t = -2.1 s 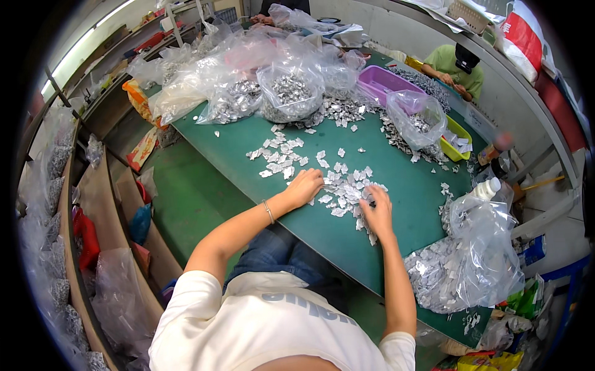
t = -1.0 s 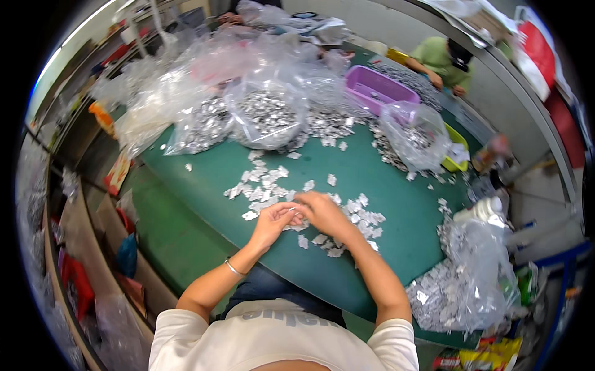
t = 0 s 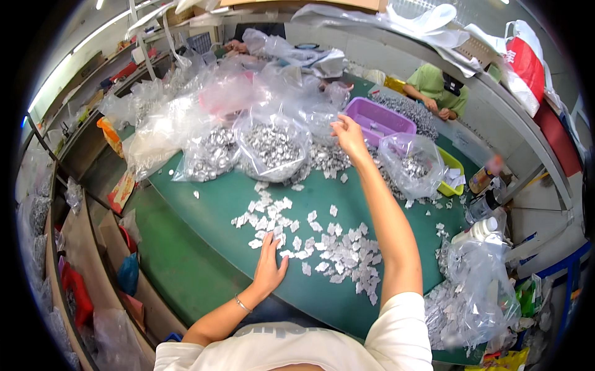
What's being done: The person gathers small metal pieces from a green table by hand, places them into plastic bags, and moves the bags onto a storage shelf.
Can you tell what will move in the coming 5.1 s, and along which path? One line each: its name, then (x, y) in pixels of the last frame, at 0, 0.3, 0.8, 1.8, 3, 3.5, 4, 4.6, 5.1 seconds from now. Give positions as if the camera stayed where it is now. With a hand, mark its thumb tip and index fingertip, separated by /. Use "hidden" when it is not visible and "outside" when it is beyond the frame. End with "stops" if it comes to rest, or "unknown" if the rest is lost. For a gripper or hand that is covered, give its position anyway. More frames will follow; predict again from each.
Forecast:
handful of flat silver metal pieces: hidden hidden (356, 290) (352, 296) (318, 333) (316, 331) (309, 331) (366, 322) hidden
left hand: (287, 257)/(279, 239) (292, 267)/(296, 251) (322, 287)/(332, 278) (335, 318)/(350, 332) (330, 321)/(341, 330) (322, 314)/(338, 323) (323, 332)/(334, 332) (380, 309)/(385, 315) (489, 292)/(488, 295)
right hand: (335, 127)/(338, 118) (356, 253)/(358, 233) (345, 301)/(356, 279) (344, 306)/(352, 283) (344, 304)/(350, 288) (327, 320)/(332, 299) (313, 345)/(314, 335) (454, 310)/(478, 296) (450, 325)/(457, 312)

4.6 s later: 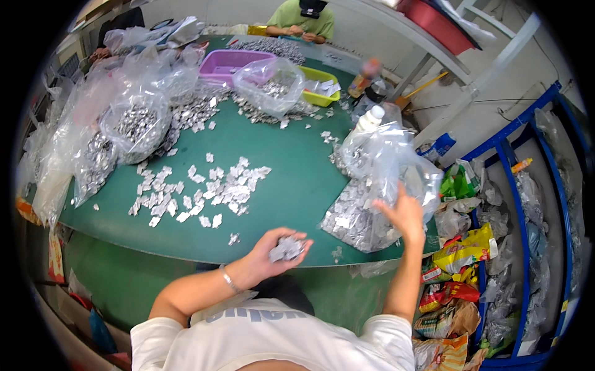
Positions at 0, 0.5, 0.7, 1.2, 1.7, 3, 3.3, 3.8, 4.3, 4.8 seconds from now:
pile of small metal scraps: hidden hidden hidden (255, 110) (263, 110) (262, 149) (257, 154) (284, 169) (277, 175) (277, 175)
left hand: (293, 230)/(302, 234) (409, 177)/(409, 181) (387, 189)/(391, 188) (244, 150)/(244, 144) (257, 116)/(251, 107) (253, 157)/(257, 137) (259, 182)/(262, 158) (285, 200)/(294, 178) (256, 222)/(261, 200) (238, 225)/(250, 204)
right hand: (378, 206)/(398, 185) (381, 221)/(381, 207) (386, 221)/(391, 204) (282, 119)/(298, 80) (305, 71)/(306, 70) (308, 99)/(320, 99) (266, 161)/(266, 148) (312, 174)/(314, 162) (298, 175)/(303, 160) (307, 173)/(320, 163)

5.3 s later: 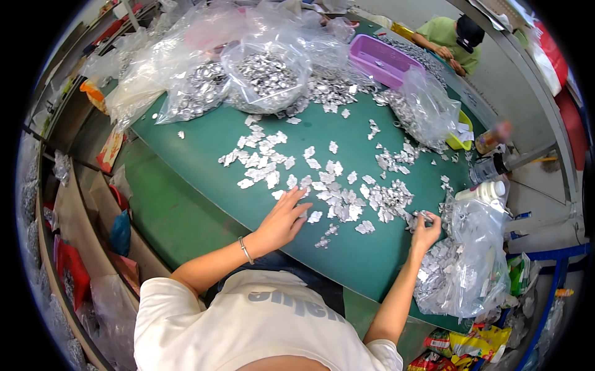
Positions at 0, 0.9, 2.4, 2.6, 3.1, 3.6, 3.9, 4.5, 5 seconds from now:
small bunch of metal bits: (324, 241) hidden (337, 254) (310, 264) (289, 280) (289, 283) (289, 271) (292, 239) (293, 237)
flat silver metal piece: hidden hidden hidden hidden hidden (345, 216) (339, 228) (321, 243) (324, 241)
left hand: (303, 220)/(312, 205) (194, 69)/(196, 63) (311, 253)/(325, 249) (303, 274)/(311, 284) (302, 275)/(307, 285) (302, 279)/(314, 281) (306, 257)/(316, 254) (316, 241)/(323, 235) (316, 239)/(324, 233)
right hand: (419, 214)/(425, 214) (324, 228)/(324, 218) (332, 266)/(344, 245) (308, 279)/(313, 257) (349, 236)/(355, 218) (345, 222)/(350, 215) (345, 226)/(342, 225) (327, 243)/(325, 238) (319, 248)/(325, 237)

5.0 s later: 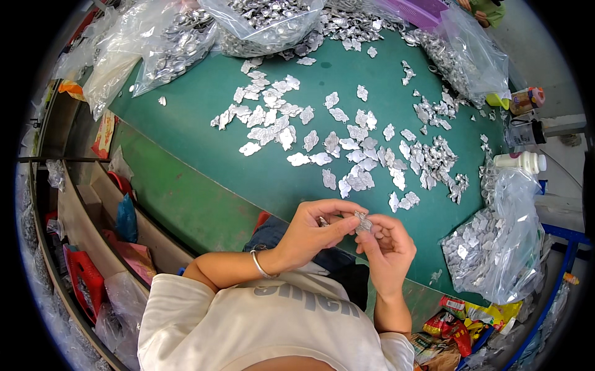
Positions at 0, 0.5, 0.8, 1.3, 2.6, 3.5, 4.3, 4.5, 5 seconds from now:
small bunch of metal bits: (323, 221) hidden hidden hidden (302, 203) (299, 214) (277, 207) (275, 206) hidden
flat silver metal piece: (363, 223) (351, 184) outside hidden hidden hidden hidden hidden hidden
left hand: (353, 222)/(362, 212) (345, 173)/(349, 183) (407, 7)/(409, 10) (335, 172)/(354, 159) (305, 177)/(324, 185) (310, 189)/(313, 207) (278, 177)/(291, 189) (277, 179)/(292, 181) (253, 175)/(255, 151)
right hand: (357, 233)/(364, 218) (364, 221)/(366, 208) (360, 216)/(359, 205) (393, 193)/(409, 171) (381, 186)/(391, 164) (361, 146)/(358, 133) (340, 173)/(342, 147) (294, 149)/(296, 115) (276, 123)/(275, 94)

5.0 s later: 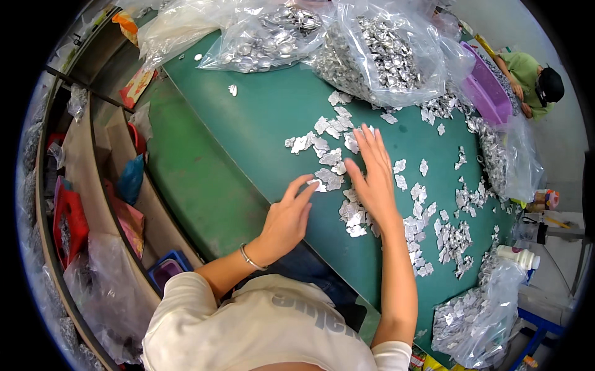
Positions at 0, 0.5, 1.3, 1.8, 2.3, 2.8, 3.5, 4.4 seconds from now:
small bunch of metal bits: hidden hidden hidden hidden (341, 225) (389, 220) hidden hidden
handful of flat silver metal pieces: hidden (347, 197) (348, 208) (346, 209) (346, 209) (346, 209) (346, 209) (329, 218)
left hand: (306, 207)/(318, 187) (302, 204)/(316, 187) (324, 192)/(350, 172) (334, 196)/(353, 183) (346, 205)/(361, 204) (404, 207)/(410, 211) (421, 205)/(433, 198) (312, 263)/(323, 278)
right hand: (346, 168)/(353, 140) (348, 235)/(353, 204) (367, 213)/(372, 187) (388, 250)/(399, 229) (372, 251)/(383, 235) (381, 264)/(389, 254) (382, 263)/(392, 251) (322, 236)/(327, 201)

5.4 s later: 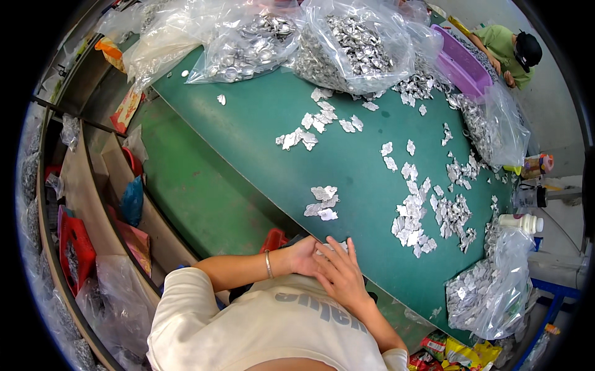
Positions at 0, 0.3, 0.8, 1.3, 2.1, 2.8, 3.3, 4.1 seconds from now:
handful of flat silver metal pieces: (332, 250) (331, 263) (331, 263) (330, 261) (322, 270) (317, 274) (480, 290) hidden
left hand: (328, 232)/(344, 247) (333, 241)/(350, 253) (334, 242)/(347, 260) (336, 240)/(350, 258) (330, 245)/(348, 254) (323, 256)/(332, 265) (490, 272)/(492, 281) (415, 244)/(432, 238)
right hand: (318, 272)/(316, 255) (334, 231)/(346, 217) (348, 219)/(357, 215) (411, 118)/(408, 111) (317, 284)/(318, 257) (347, 276)/(351, 266) (474, 313)/(501, 317) (455, 277)/(475, 267)

